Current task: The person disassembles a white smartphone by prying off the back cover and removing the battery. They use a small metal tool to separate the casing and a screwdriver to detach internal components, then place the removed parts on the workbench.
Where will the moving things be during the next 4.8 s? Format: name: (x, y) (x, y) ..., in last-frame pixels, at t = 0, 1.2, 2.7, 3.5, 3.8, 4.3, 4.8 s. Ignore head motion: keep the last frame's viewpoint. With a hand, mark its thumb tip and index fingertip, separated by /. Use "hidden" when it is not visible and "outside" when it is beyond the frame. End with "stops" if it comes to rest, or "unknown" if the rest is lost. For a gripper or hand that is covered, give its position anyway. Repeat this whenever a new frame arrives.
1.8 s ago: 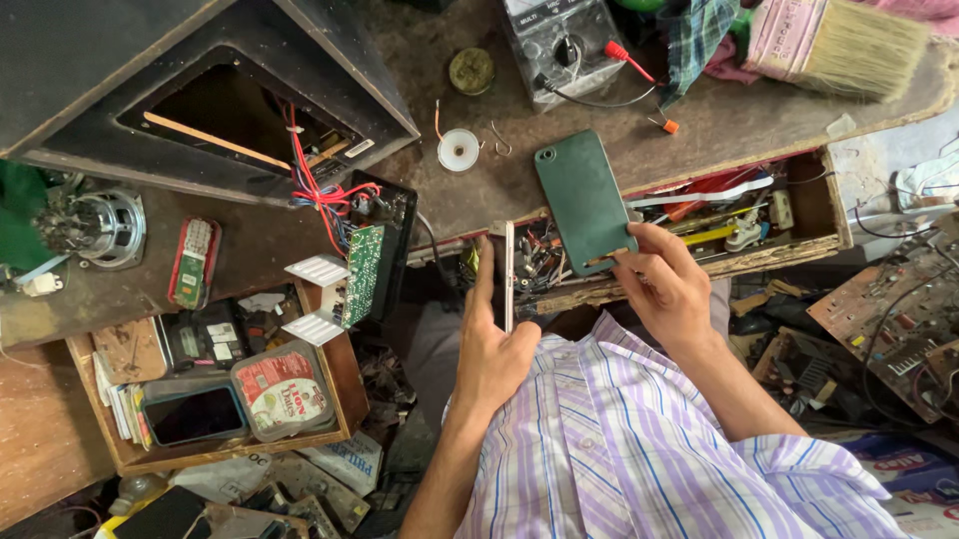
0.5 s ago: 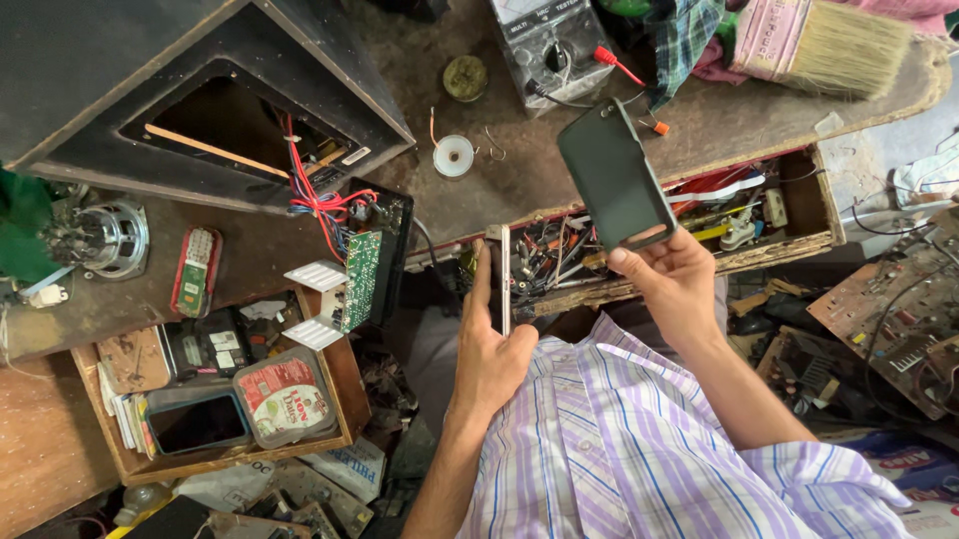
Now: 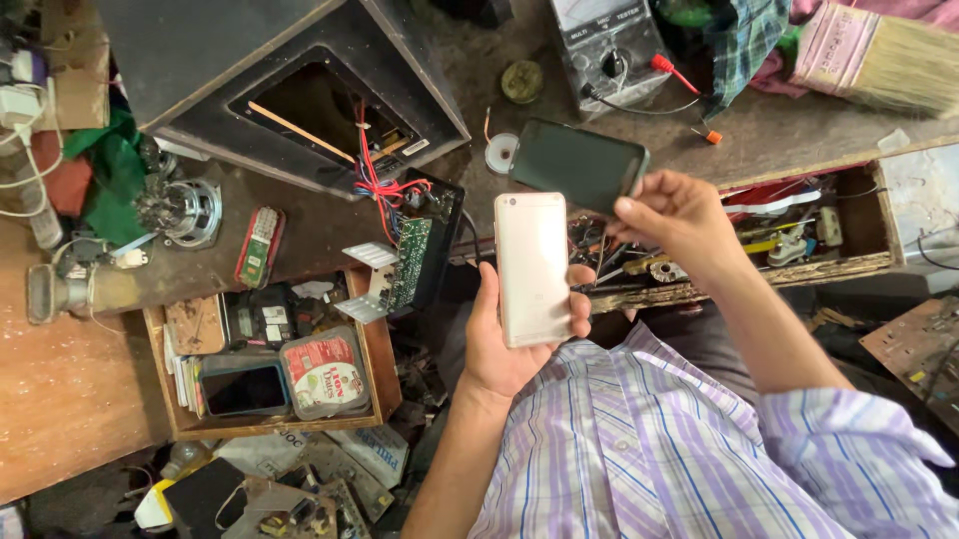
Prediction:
white smartphone: (532, 268) (553, 253) (617, 278) (614, 270) stops
left hand: (478, 265)/(560, 252) (555, 269)/(521, 230) (564, 280)/(583, 232) (566, 269)/(594, 231) (570, 264)/(595, 233) (571, 258)/(598, 239) (565, 259)/(586, 257)
right hand: (623, 205)/(628, 199) (607, 302)/(605, 275) (616, 332)/(631, 241) (621, 326)/(626, 230) (625, 326)/(626, 235) (624, 324)/(615, 247) (621, 328)/(610, 252)

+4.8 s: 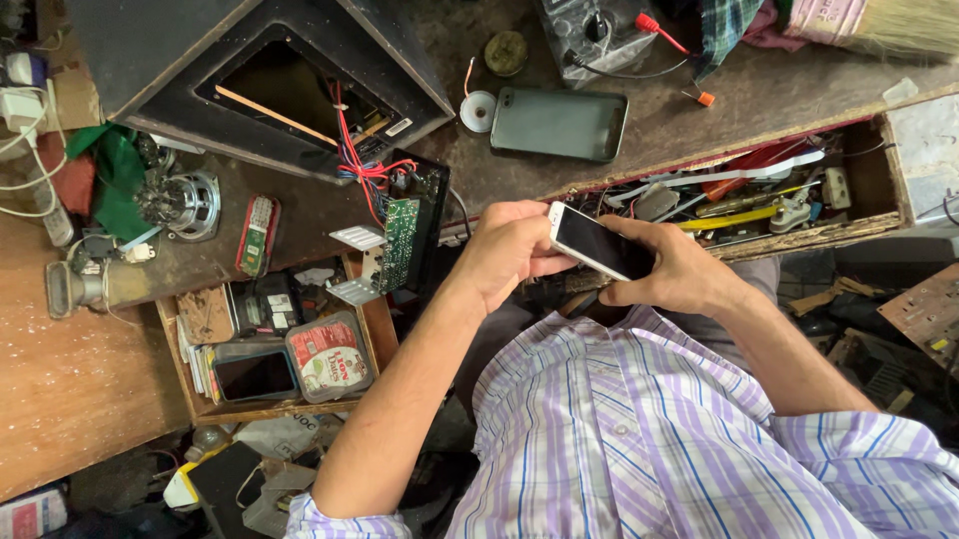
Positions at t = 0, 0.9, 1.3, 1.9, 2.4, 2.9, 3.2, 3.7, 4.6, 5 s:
white smartphone: (599, 244) (593, 229) (579, 224) (545, 210) (549, 214) (556, 212) (556, 213) (562, 212) stops
small metal ejector pin: (689, 94) (689, 94) (689, 94) (680, 97) (603, 184) (595, 196) (590, 197) (591, 199) (597, 195) (599, 197)
left hand: (549, 234)/(570, 231) (563, 233)/(577, 207) (593, 247)/(580, 187) (559, 223)/(528, 183) (570, 227)/(530, 184) (580, 230)/(531, 185) (578, 230)/(531, 185) (582, 236)/(533, 184) (590, 237)/(533, 186) (590, 236)/(533, 184)
right hand: (608, 302)/(597, 225) (597, 289)/(589, 210) (569, 291)/(585, 197) (683, 118)/(696, 100) (623, 198)/(618, 188) (606, 207)/(610, 200) (601, 209)/(604, 204) (602, 213)/(602, 199) (607, 204)/(608, 197) (607, 204)/(608, 196)

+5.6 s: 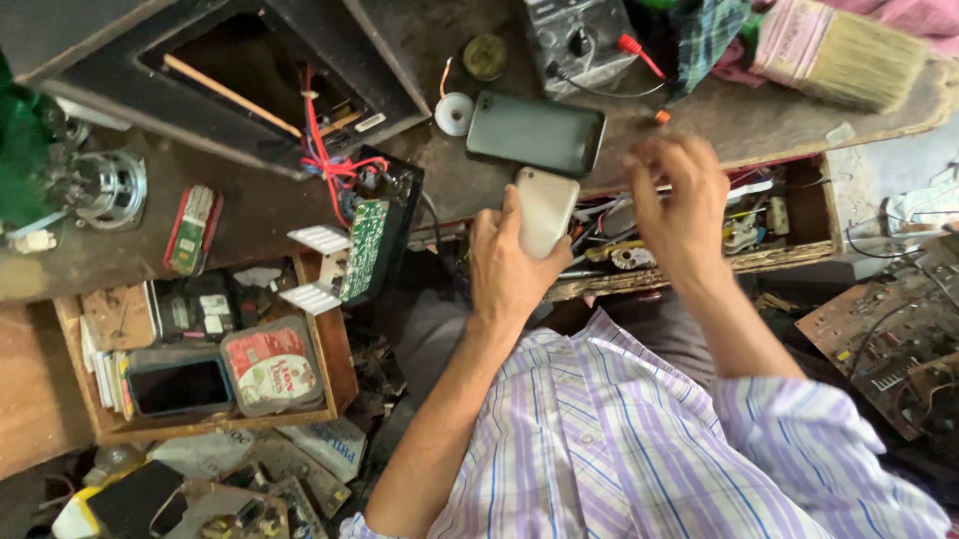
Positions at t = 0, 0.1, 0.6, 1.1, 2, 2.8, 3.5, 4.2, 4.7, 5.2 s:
white smartphone: (542, 217) (546, 217) (564, 221) (550, 204) (546, 137) (626, 71) stops
SIM card tray: hidden hidden (595, 226) (599, 222) (605, 225) (614, 203) (628, 218) (477, 335) (341, 361) hidden
plastic lid with red label: (271, 367) (271, 367) (271, 367) (271, 367) (271, 367) (271, 367) (278, 349) (203, 409) (205, 433) (188, 421)
left hand: (563, 242)/(510, 185) (562, 242)/(515, 180) (559, 251)/(546, 182) (558, 233)/(524, 165) (534, 173)/(521, 120) (352, 356)/(331, 352) (328, 352)/(247, 357) (208, 444)/(155, 403) (226, 464)/(187, 423) (228, 419)/(156, 442)
right hand: (634, 171)/(639, 156) (603, 204)/(598, 203) (601, 224)/(590, 226) (613, 222)/(601, 231) (627, 229)/(618, 231) (639, 210)/(631, 218) (666, 200)/(659, 213) (487, 330)/(487, 327) (355, 347)/(352, 355) (334, 345)/(327, 353)

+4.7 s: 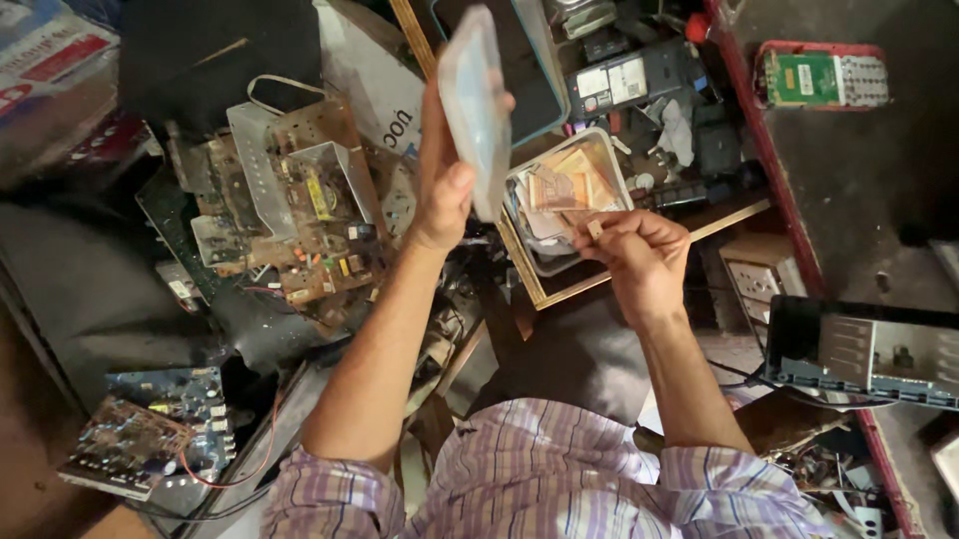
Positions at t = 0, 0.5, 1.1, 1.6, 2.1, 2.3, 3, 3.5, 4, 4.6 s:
white smartphone: outside outside outside outside outside outside outside outside (936, 372) (788, 484)
SIM card tray: (595, 229) hidden hidden hidden outside outside outside outside stops
plastic lid with red label: (477, 112) (489, 84) (486, 69) (572, 121) (593, 191) (604, 177) (600, 166) (688, 243) stops
left hand: (466, 170)/(448, 64) (510, 137)/(408, 31) (511, 133)/(409, 31) (580, 182)/(540, 70) (595, 240)/(591, 154) (596, 224)/(598, 134) (572, 219)/(585, 123) (695, 322)/(735, 279) (954, 407)/outside outside
right hand: (610, 235)/(604, 238) (610, 213)/(597, 208) (544, 203)/(557, 198) (689, 412)/(687, 414) outside outside (951, 432)/outside outside outside outside

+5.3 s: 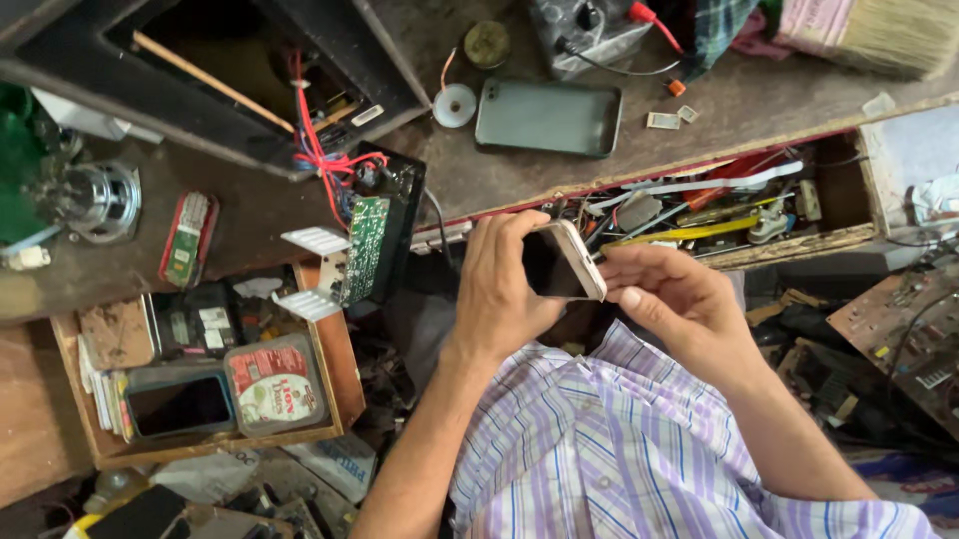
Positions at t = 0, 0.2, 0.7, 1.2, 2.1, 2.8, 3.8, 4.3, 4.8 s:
white smartphone: (563, 262) (570, 271) (582, 242) (591, 242) (578, 244) (578, 238) (567, 233) (572, 233) (585, 267)
left hand: (572, 273)/(540, 215) (576, 272)/(572, 220) (548, 247)/(544, 201) (532, 266)/(541, 194) (534, 247)/(562, 191) (554, 249)/(575, 211) (538, 252)/(554, 185) (534, 267)/(555, 196) (533, 282)/(559, 224)
right hand: (629, 297)/(614, 258) (598, 302)/(594, 258) (626, 249)/(639, 200) (596, 294)/(602, 196) (599, 299)/(604, 200) (589, 299)/(596, 212) (581, 290)/(602, 197) (586, 292)/(603, 195) (599, 309)/(581, 226)

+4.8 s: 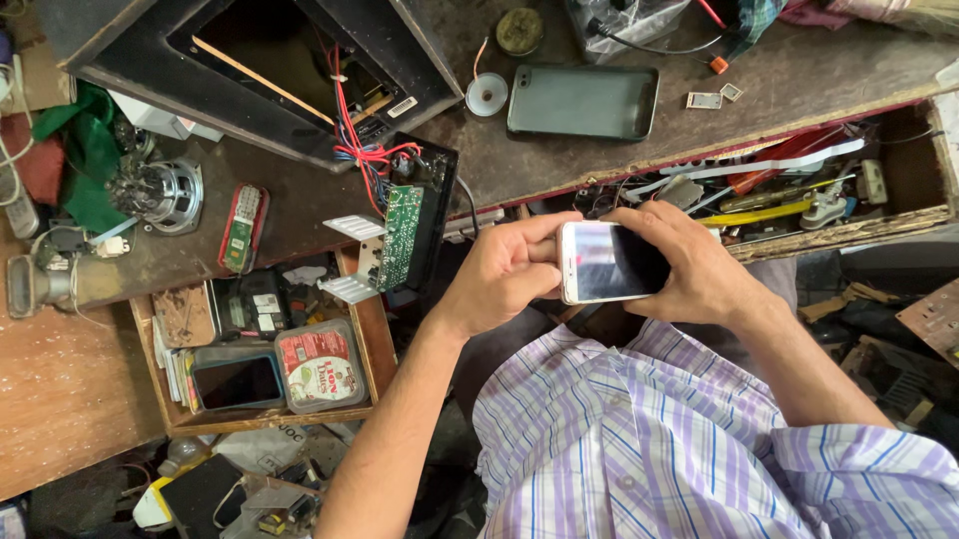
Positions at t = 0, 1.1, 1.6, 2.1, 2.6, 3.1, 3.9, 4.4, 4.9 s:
white smartphone: (614, 262) (614, 266) (612, 270) (612, 272) (623, 243) (531, 292) (495, 315) (502, 311) (492, 314)
yellow plastic strip: (754, 216) (754, 216) (754, 216) (754, 216) (754, 216) (754, 216) (754, 216) (702, 248) (664, 292)
small white plastic part: hidden hidden hidden hidden (701, 240) (701, 240) (701, 240) (658, 288) (623, 304)
left hand: (556, 272)/(583, 216) (568, 274)/(601, 239) (565, 281)/(597, 246) (563, 282)/(590, 245) (548, 254)/(560, 205) (520, 291)/(533, 265) (505, 321)/(493, 289) (497, 312)/(499, 284) (488, 320)/(491, 289)
right hand: (626, 302)/(606, 218) (636, 295)/(613, 223) (636, 298)/(612, 225) (637, 294)/(610, 228) (600, 295)/(623, 212) (631, 324)/(663, 251) (934, 306)/outside (677, 371)/(698, 288) (901, 309)/(931, 279)

